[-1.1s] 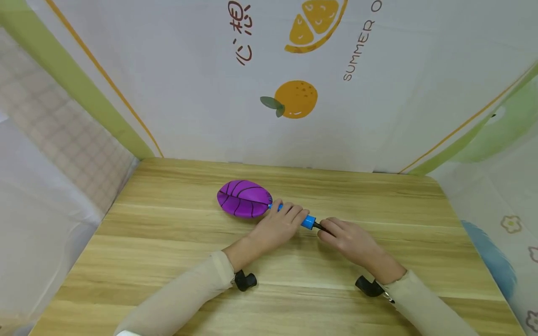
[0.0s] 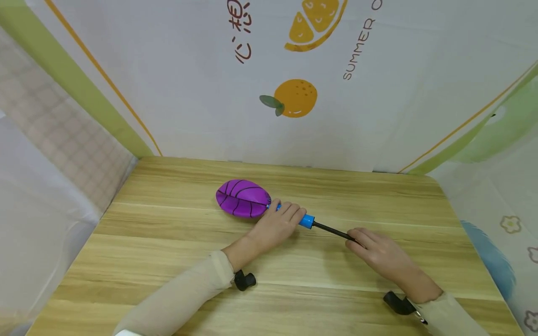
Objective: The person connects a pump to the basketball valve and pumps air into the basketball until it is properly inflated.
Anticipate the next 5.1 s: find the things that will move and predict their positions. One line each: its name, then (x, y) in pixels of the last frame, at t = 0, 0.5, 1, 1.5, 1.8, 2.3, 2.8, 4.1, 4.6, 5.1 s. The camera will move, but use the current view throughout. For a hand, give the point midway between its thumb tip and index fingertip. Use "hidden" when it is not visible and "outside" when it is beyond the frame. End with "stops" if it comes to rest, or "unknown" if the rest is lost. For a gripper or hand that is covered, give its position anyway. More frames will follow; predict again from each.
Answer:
right hand: (348, 244) (330, 236) (318, 233) (335, 240) (351, 246) (350, 244) (332, 239) (341, 245) (358, 250) (340, 242)

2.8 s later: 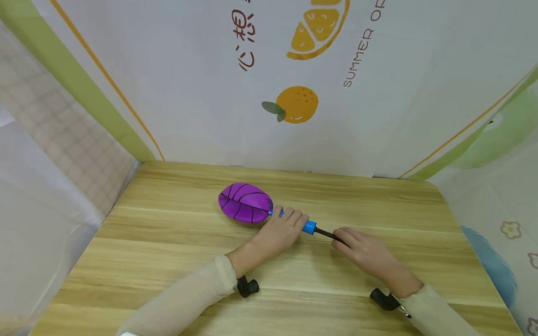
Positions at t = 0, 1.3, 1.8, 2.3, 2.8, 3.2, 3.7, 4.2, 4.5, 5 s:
right hand: (333, 243) (342, 249) (359, 254) (341, 246) (322, 239) (323, 242) (345, 247) (358, 253) (347, 249) (327, 241)

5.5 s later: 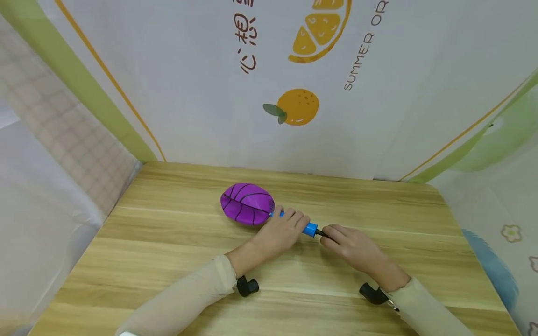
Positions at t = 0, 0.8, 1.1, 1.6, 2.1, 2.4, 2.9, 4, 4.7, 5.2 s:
right hand: (322, 241) (347, 248) (356, 251) (351, 249) (334, 245) (326, 242) (321, 241) (348, 251) (353, 252) (335, 245)

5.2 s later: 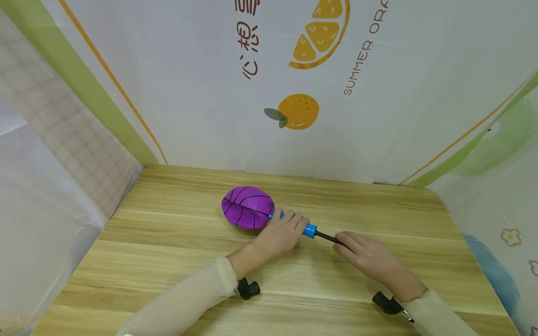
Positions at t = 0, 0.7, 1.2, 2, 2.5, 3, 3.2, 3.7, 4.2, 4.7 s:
right hand: (336, 247) (322, 243) (337, 248) (354, 253) (335, 247) (320, 243) (321, 243) (338, 249) (358, 255) (346, 253)

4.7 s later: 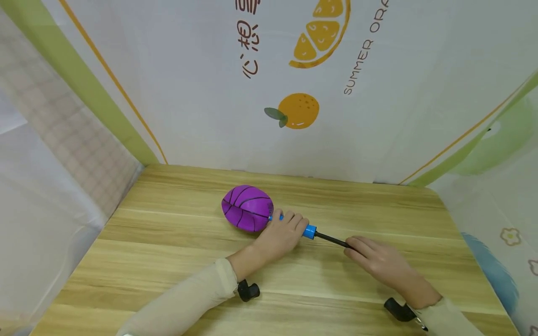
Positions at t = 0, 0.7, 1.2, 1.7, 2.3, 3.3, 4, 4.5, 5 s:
right hand: (347, 252) (322, 244) (331, 248) (358, 253) (344, 249) (322, 244) (352, 252) (357, 252) (335, 246)

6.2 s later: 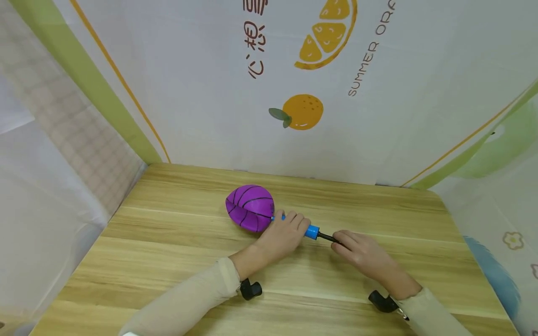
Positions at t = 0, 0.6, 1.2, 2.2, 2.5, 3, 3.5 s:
right hand: (332, 246) (359, 257) (354, 255) (325, 245) (329, 248) (356, 254) (360, 254)

